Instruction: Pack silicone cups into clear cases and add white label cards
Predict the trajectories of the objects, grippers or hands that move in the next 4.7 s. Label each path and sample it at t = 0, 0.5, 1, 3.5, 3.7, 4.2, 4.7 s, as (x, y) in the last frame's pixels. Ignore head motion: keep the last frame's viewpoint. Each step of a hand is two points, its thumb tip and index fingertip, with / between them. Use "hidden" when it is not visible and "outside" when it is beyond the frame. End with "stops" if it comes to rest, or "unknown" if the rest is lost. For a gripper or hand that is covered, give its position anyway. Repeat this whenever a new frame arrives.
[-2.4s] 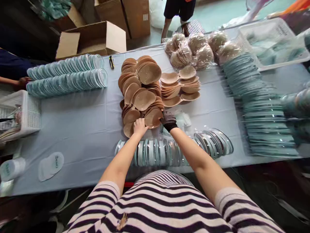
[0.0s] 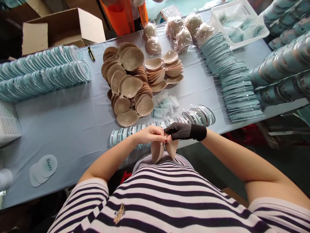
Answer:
beige silicone cup pair: (164, 150) (159, 147) (161, 136) (187, 125) (202, 133) (192, 144) (181, 141)
white label card: hidden hidden hidden (184, 129) (198, 135) hidden hidden
left hand: (166, 139)/(163, 143) (162, 144)/(168, 138) (158, 121)/(166, 129) (180, 124)/(179, 119) (180, 129)/(181, 129) (177, 133)/(178, 131) (175, 134)/(177, 130)

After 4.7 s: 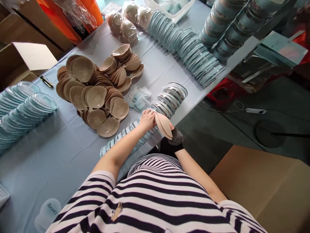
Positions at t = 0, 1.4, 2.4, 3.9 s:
beige silicone cup pair: (164, 126) (164, 119) (162, 123) hidden
left hand: (156, 121)/(157, 117) (156, 123)/(156, 108) (158, 126)/(157, 109) (160, 124)/(159, 121)
right hand: (168, 132)/(169, 123) (170, 120)/(171, 121) (166, 126)/(167, 123) (163, 123)/(163, 126)

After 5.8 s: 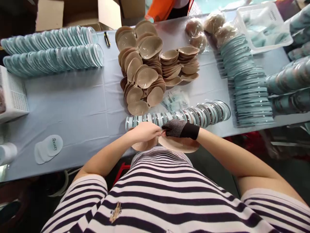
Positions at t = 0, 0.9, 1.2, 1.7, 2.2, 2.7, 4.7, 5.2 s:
beige silicone cup pair: (165, 142) (160, 145) (163, 148) (157, 147) (154, 143) (155, 143) hidden (194, 134)
left hand: (160, 132)/(157, 137) (158, 140)/(162, 143) (164, 143)/(161, 144) (159, 143)/(163, 139) (158, 129)/(160, 134) (157, 130)/(161, 131) unknown

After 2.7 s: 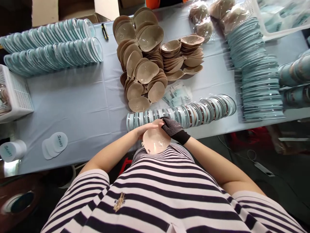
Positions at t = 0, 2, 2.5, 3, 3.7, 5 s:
beige silicone cup pair: (156, 139) hidden (196, 130) (185, 131) (184, 122) (186, 117)

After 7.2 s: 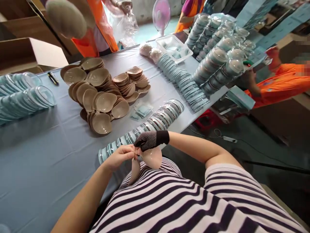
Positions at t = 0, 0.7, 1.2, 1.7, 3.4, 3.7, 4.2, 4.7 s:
beige silicone cup pair: (144, 163) (131, 158) (133, 155) (130, 144) (155, 134) (160, 134) (149, 148) (146, 143)
white label card: hidden hidden hidden (136, 112) (152, 136) hidden hidden hidden
left hand: (135, 154)/(135, 161) (130, 141)/(139, 144) (134, 151)/(136, 145) (129, 142)/(130, 141) (150, 139)/(148, 134) (144, 138)/(146, 137) (143, 143)/(143, 142) (144, 143)/(144, 125)
right hand: (137, 151)/(135, 152) (130, 140)/(128, 135) (134, 128)/(132, 124) (141, 109)/(138, 107) (160, 140)/(158, 136) (163, 139)/(165, 131) (151, 152)/(153, 144) (148, 147)/(150, 140)

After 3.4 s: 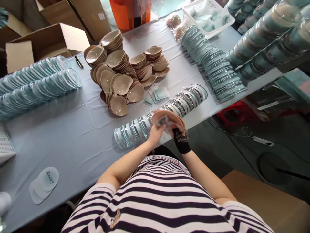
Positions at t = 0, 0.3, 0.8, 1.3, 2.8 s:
beige silicone cup pair: (169, 120) (175, 121) (161, 133) (159, 128) (157, 122)
left hand: (163, 124)/(161, 119) (157, 123)/(159, 122) (156, 128)/(156, 126) (157, 128)/(158, 110) (154, 118)/(155, 118)
right hand: (174, 127)/(172, 123) (177, 126)/(181, 118) (163, 138)/(166, 130) (161, 132)/(163, 125) (158, 118)/(161, 120)

